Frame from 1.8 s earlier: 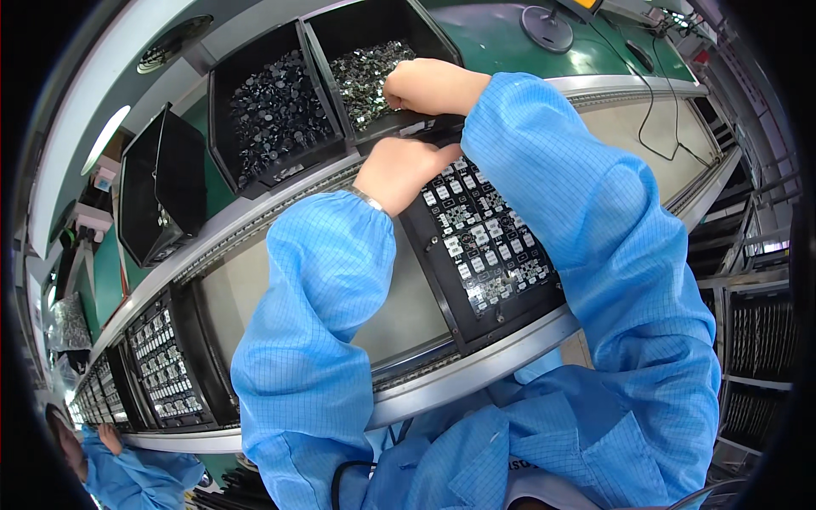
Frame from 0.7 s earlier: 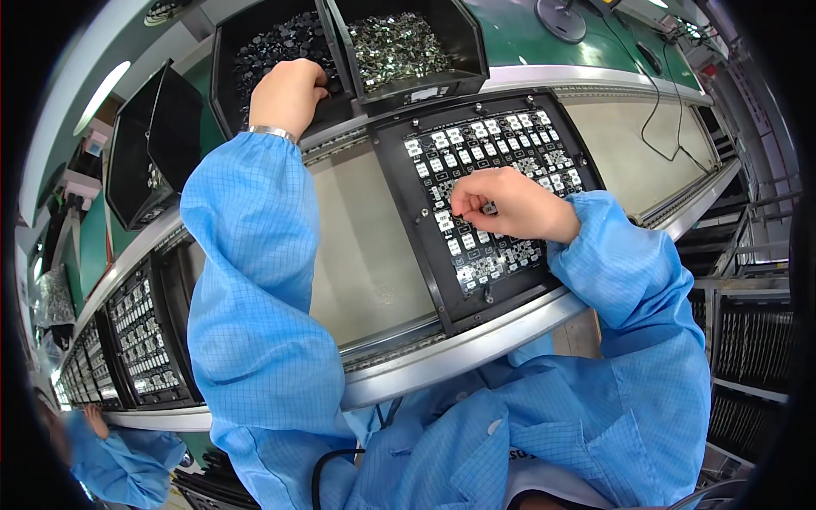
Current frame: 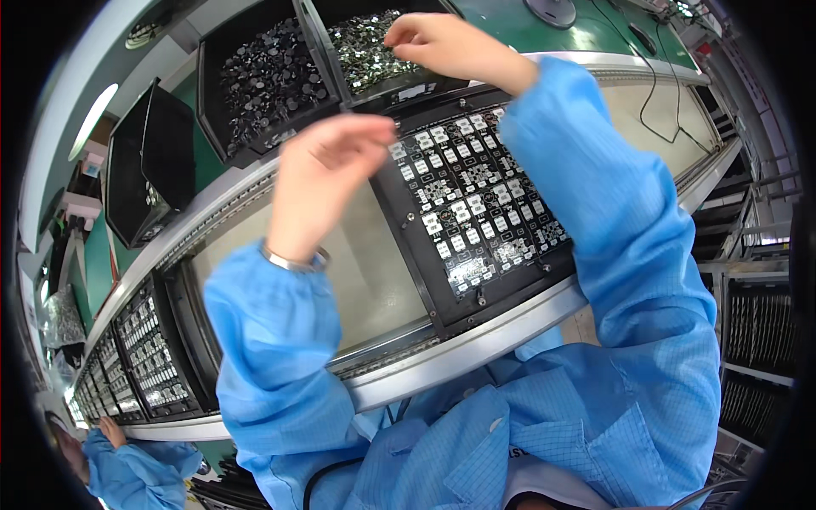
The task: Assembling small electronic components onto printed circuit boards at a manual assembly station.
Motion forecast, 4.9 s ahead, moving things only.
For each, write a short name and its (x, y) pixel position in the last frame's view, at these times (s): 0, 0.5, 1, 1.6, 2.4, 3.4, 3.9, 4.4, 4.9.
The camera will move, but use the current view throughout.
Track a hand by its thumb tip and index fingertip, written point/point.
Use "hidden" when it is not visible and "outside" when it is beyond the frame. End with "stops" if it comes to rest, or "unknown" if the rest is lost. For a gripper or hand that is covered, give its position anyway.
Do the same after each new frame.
small black disc component: (395, 130) (433, 212) (418, 231) hidden hidden hidden hidden hidden hidden
small silver metal component: hidden hidden hidden (389, 54) (411, 86) (404, 129) (401, 148) hidden hidden
small black disc component: hidden hidden hidden hidden hidden hidden hidden (292, 91) (383, 143)
left hand: (379, 152)/(387, 130) (426, 221)/(437, 207) (411, 238)/(416, 226) (402, 241)/(412, 229) (384, 245)/(399, 233) (281, 103)/(286, 92) (294, 102)/(287, 97) (287, 96)/(291, 84) (367, 150)/(383, 140)
right hand: (397, 55)/(392, 46) (387, 67)/(380, 65) (385, 55)/(377, 57) (410, 51)/(399, 46) (421, 83)/(412, 75) (412, 149)/(413, 140) (410, 150)/(410, 139) (405, 123)/(398, 107) (381, 72)/(372, 73)

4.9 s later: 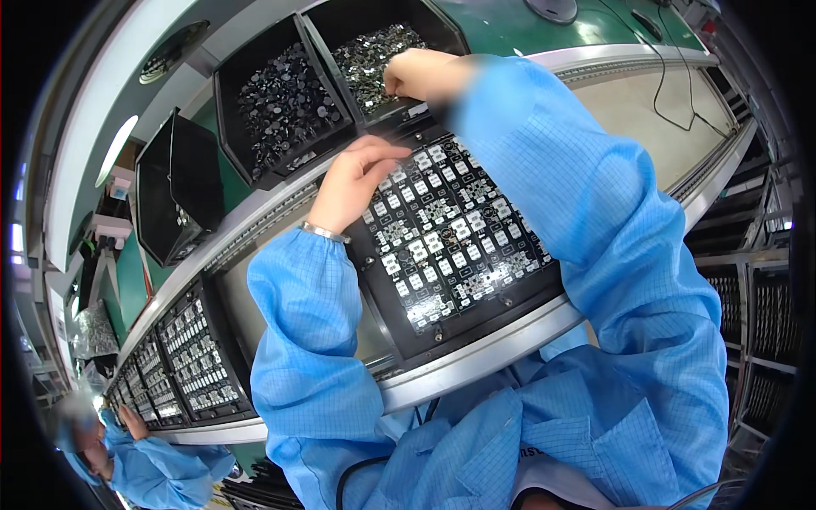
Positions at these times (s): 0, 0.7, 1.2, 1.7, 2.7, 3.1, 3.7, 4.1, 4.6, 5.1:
small silver metal component: hidden hidden hidden hidden hidden (433, 205) (441, 246) (436, 247) hidden hidden
small black disc component: hidden hidden hidden hidden hidden hidden hidden (326, 106) (396, 232) hidden
left hand: (391, 166)/(405, 156) (399, 167)/(404, 157) (398, 170)/(399, 165) (409, 172)/(411, 165) (323, 104)/(322, 95) (294, 112)/(298, 106) (303, 80)/(303, 73) (313, 134)/(323, 112) (392, 242)/(395, 223) (414, 246)/(421, 220)
right hand: (399, 91)/(391, 91) (396, 73)/(390, 70) (394, 71)/(389, 65) (429, 54)/(420, 51) (478, 127)/(474, 127) (449, 201)/(438, 197) (449, 245)/(445, 236) (442, 248)/(442, 237) (441, 238)/(435, 223) (430, 63)/(415, 55)

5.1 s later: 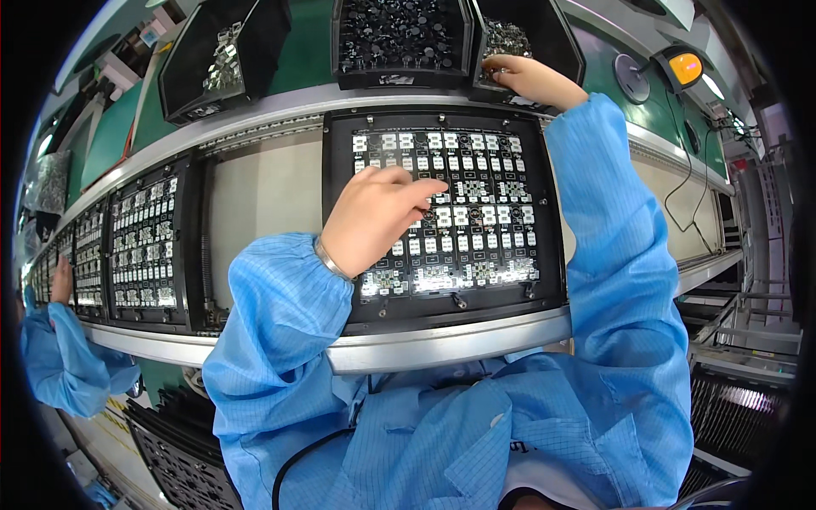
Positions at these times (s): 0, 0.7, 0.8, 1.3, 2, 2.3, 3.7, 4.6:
small silver metal component: hidden hidden hidden hidden hidden hidden (490, 77) (440, 137)
left hand: (418, 212)/(438, 190) (410, 221)/(426, 213) (412, 222)/(425, 212) (416, 221)/(425, 212) (402, 215)/(422, 214) (398, 213)/(422, 215) (387, 52)/(386, 53) (414, 109)/(417, 104)
right hand: (494, 73)/(484, 60) (494, 76)/(487, 67) (496, 75)/(489, 66) (498, 68)/(493, 63) (500, 68)/(494, 62) (503, 68)/(496, 61) (497, 80)/(496, 70) (446, 141)/(446, 123)

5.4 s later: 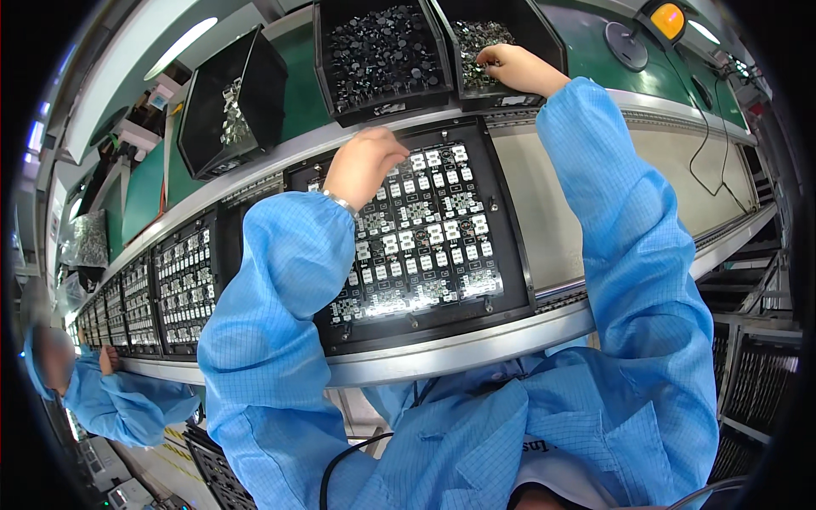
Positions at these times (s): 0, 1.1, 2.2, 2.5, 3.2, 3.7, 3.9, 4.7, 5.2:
small black disc component: hidden hidden hidden hidden (376, 215) (392, 234) (392, 236) (392, 229) hidden
left hand: (400, 159)/(402, 154) (365, 85)/(374, 78) (396, 70)/(393, 73) (404, 74)/(402, 74) (368, 224)/(378, 211) (385, 242)/(395, 228) (384, 243)/(393, 230) (378, 241)/(393, 220) (402, 255)/(416, 238)
right hand: (486, 69)/(480, 60) (500, 52)/(490, 44) (421, 236)/(407, 214) (421, 235)/(407, 212) (450, 140)/(444, 129) (508, 69)/(500, 60) (504, 68)/(498, 65) (510, 50)/(501, 46) (520, 40)/(514, 35)

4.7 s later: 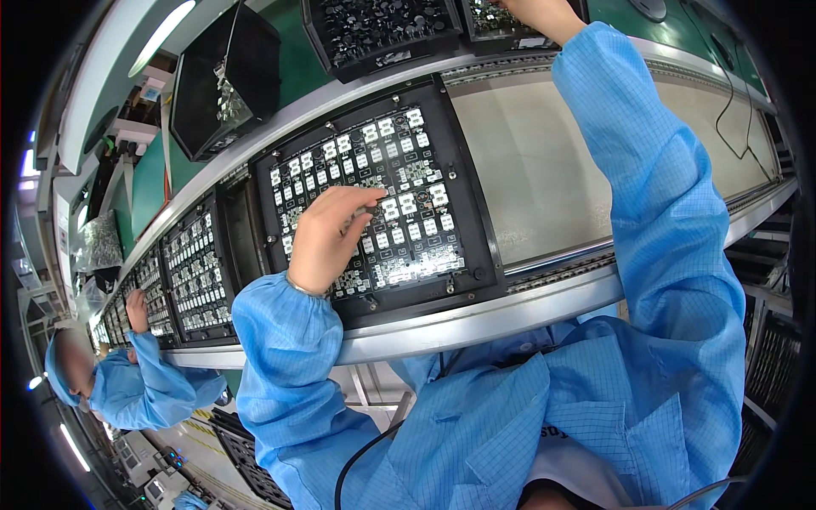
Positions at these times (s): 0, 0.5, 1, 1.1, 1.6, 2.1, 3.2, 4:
small silver metal component: hidden hidden (382, 113) (384, 130) (374, 125) hidden hidden hidden
small black disc component: hidden hidden (457, 259) (422, 219) (322, 104) (375, 114) (373, 129) hidden
left hand: (365, 218)/(379, 194) (388, 233)/(402, 215) (452, 270)/(460, 250) (415, 234)/(425, 209) (315, 109)/(319, 95) (366, 130)/(374, 110) (368, 133)/(369, 126) (378, 37)/(376, 40)
right hand: outside outside (405, 95)/(391, 93) (394, 124)/(383, 121) (389, 125)/(378, 120) outside (508, 8)/(504, 8) outside

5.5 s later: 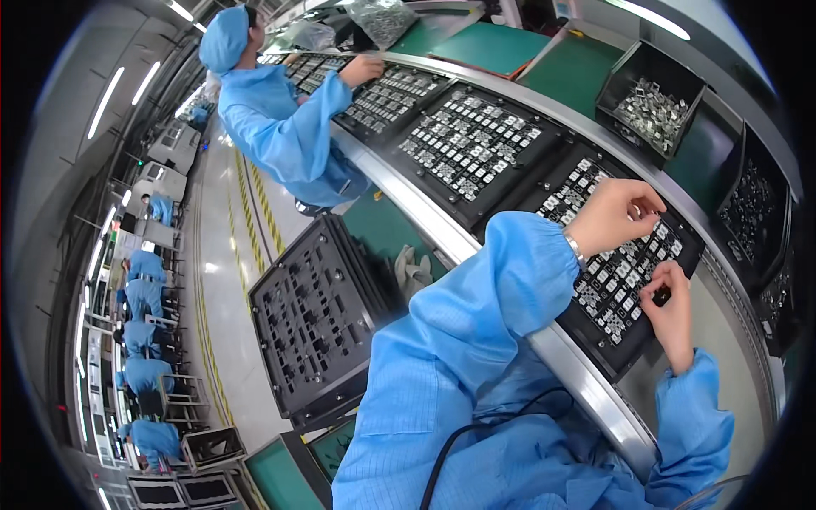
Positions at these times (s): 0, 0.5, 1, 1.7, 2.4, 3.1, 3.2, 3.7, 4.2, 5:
black carrier tray with circuit board panel: (599, 249) (599, 249) (599, 249) (599, 249) (599, 249) (599, 249) (599, 249) (599, 249) (599, 249) (640, 297)
small silver metal component: (641, 296) (643, 288) (647, 291) (688, 349) (682, 348) hidden hidden hidden hidden hidden
small black disc component: (658, 214) (653, 198) (663, 202) (683, 275) (687, 291) (682, 333) (682, 333) (678, 331) hidden hidden
left hand: (655, 221)/(658, 210) (645, 204)/(651, 196) (657, 205)/(668, 195) (675, 280)/(691, 270) (680, 291)/(697, 294) (675, 332)/(687, 331) (674, 330)/(686, 330) (671, 330)/(683, 328) (663, 330)/(681, 330) (590, 92)/(598, 74)
right hand: (650, 294)/(657, 278) (649, 287)/(655, 271) (650, 298)/(661, 275) (687, 355)/(706, 335) (683, 356)/(693, 332) (717, 365)/(732, 338) (717, 366)/(731, 339) unknown

